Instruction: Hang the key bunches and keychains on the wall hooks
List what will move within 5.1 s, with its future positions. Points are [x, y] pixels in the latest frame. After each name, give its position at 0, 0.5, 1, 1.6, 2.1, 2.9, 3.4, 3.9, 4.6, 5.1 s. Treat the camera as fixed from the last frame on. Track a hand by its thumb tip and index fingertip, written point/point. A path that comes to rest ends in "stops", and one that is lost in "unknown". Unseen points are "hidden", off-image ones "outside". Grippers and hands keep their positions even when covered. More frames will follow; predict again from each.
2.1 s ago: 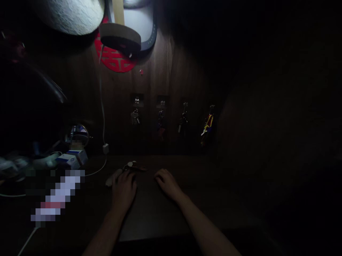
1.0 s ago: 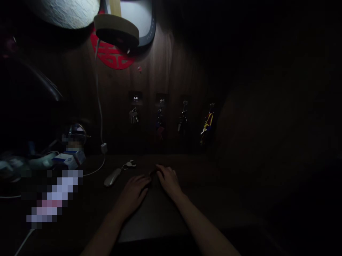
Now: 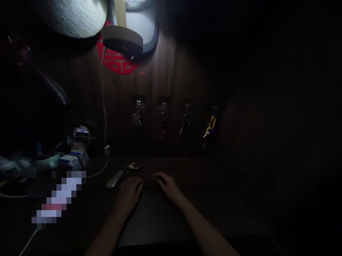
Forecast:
brown leather strap keychain: [149, 182] [147, 185] [146, 187] [149, 188] [149, 190] [210, 134] [217, 115] [216, 122] [213, 123] [213, 123]
left hand: [143, 184]/[145, 183] [147, 182]/[144, 183] [146, 182]/[141, 188] [144, 181]/[145, 183] [145, 181]/[145, 186] [143, 178]/[143, 182] [142, 177]/[143, 180] [144, 177]/[144, 180] [140, 176]/[142, 182] [140, 177]/[143, 183]
right hand: [157, 180]/[152, 177] [147, 191]/[144, 181] [147, 188]/[146, 186] [153, 183]/[152, 188] [150, 191]/[150, 193] [208, 137]/[207, 137] [218, 118]/[217, 117] [212, 127]/[211, 127] [198, 155]/[196, 151] [164, 179]/[159, 178]

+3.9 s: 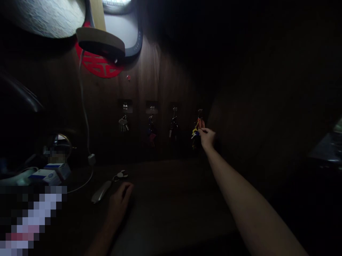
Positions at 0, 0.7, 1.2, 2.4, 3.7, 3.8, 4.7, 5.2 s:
silver fob keychain with round tags: [107, 187] [107, 187] [107, 187] [108, 186] [131, 189] [131, 190] [133, 195] [120, 196]
left hand: [133, 186]/[133, 189] [128, 186]/[131, 192] [129, 187]/[132, 192] [98, 187]/[101, 181] [130, 207]/[136, 190] [131, 205]/[135, 190] [127, 199]/[131, 191] [112, 192]/[116, 192]
right hand: [199, 129]/[198, 129] [187, 157]/[185, 153] [155, 185]/[149, 185] [155, 183]/[150, 184] [139, 196]/[133, 194] [138, 196]/[134, 195] [135, 185]/[137, 185] [125, 189]/[123, 188]

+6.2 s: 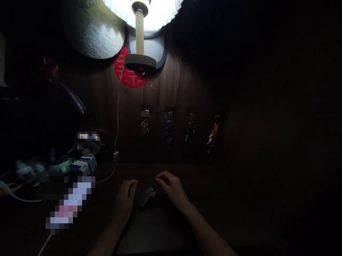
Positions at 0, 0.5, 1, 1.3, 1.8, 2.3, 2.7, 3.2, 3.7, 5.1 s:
silver fob keychain with round tags: [148, 197] [188, 151] [191, 135] stops
left hand: [135, 185]/[138, 184] [140, 185]/[141, 185] [141, 185]/[143, 186] [141, 184]/[143, 186] [141, 186]/[143, 188] [141, 186]/[143, 189] [141, 187]/[143, 190] [148, 199]/[150, 197] [116, 174]/[121, 150] [154, 125]/[145, 120]
right hand: [158, 179]/[156, 180] [193, 137]/[193, 138] [194, 122]/[194, 123] [194, 124]/[192, 124] [197, 137]/[195, 131] [184, 164]/[181, 157] [170, 188]/[165, 181] [163, 202]/[158, 201] [186, 176]/[178, 152] [167, 183]/[161, 181]

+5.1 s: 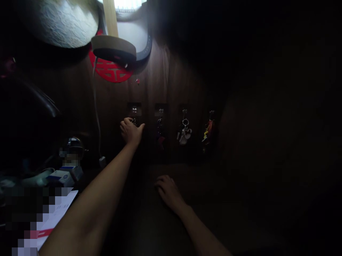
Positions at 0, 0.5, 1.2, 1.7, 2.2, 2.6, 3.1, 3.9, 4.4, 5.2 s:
bunch of silver keys: [132, 124] [133, 122] [130, 118] [128, 139] [111, 195] [108, 204] [102, 218] hidden hidden hidden
key bunch with red and blue tags: [161, 134] [161, 134] [161, 134] [161, 134] [161, 134] [161, 134] [161, 134] [161, 125] [162, 124] [136, 180]
left hand: [143, 124]/[132, 119] [140, 126]/[135, 122] [138, 123]/[135, 118] [134, 144]/[132, 138] [114, 195]/[116, 184] [114, 211]/[119, 191] [143, 170]/[142, 163] [164, 127]/[162, 125] [169, 123]/[167, 127] [142, 182]/[140, 183]
right hand: [160, 188]/[154, 187] [147, 121]/[137, 113] [143, 120]/[135, 111] [145, 129]/[135, 117] [167, 200]/[155, 190] [171, 202]/[161, 198] [173, 185]/[164, 182] [179, 128]/[171, 122] [170, 119]/[163, 113] [189, 151]/[178, 143]

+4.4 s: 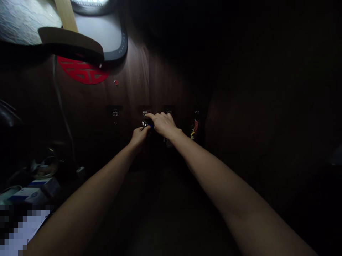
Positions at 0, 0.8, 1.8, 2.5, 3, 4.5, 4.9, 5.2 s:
silver fob keychain with round tags: [169, 141] [169, 141] [176, 137] [176, 138] [174, 134] [128, 209] stops
key bunch with red and blue tags: [145, 127] [120, 191] hidden hidden hidden hidden hidden hidden
left hand: [152, 127]/[151, 131] [125, 192]/[124, 192] [182, 127]/[177, 131] [180, 127]/[183, 131] [179, 119]/[183, 125] [179, 151]/[172, 142] [209, 128]/[204, 131] [206, 130]/[200, 129]
right hand: [153, 121]/[146, 116] [174, 155]/[162, 147] [182, 145]/[176, 133] [186, 121]/[175, 112] [180, 122]/[170, 116] [193, 134]/[195, 132] [199, 140]/[199, 134] [209, 124]/[202, 113]

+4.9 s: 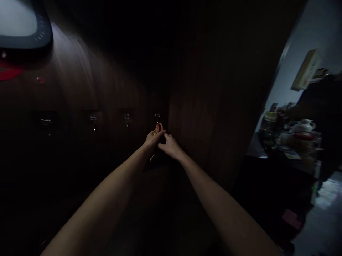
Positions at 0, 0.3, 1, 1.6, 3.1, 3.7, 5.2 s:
brown leather strap keychain: [159, 129] [158, 128] [151, 142] [100, 229] outside stops
yellow strap keychain with lightning charm: [154, 143] [154, 134] [151, 153] [94, 230] [81, 249] [81, 251] [80, 253]
left hand: [166, 131]/[163, 134] [164, 132]/[160, 132] [158, 146]/[156, 147] [101, 228]/[104, 209] outside outside outside
right hand: [157, 143]/[158, 138] [166, 127]/[160, 116] [165, 125]/[158, 118] [116, 226]/[102, 209] [93, 244]/[92, 249] [86, 253]/outside [85, 247]/[79, 233]

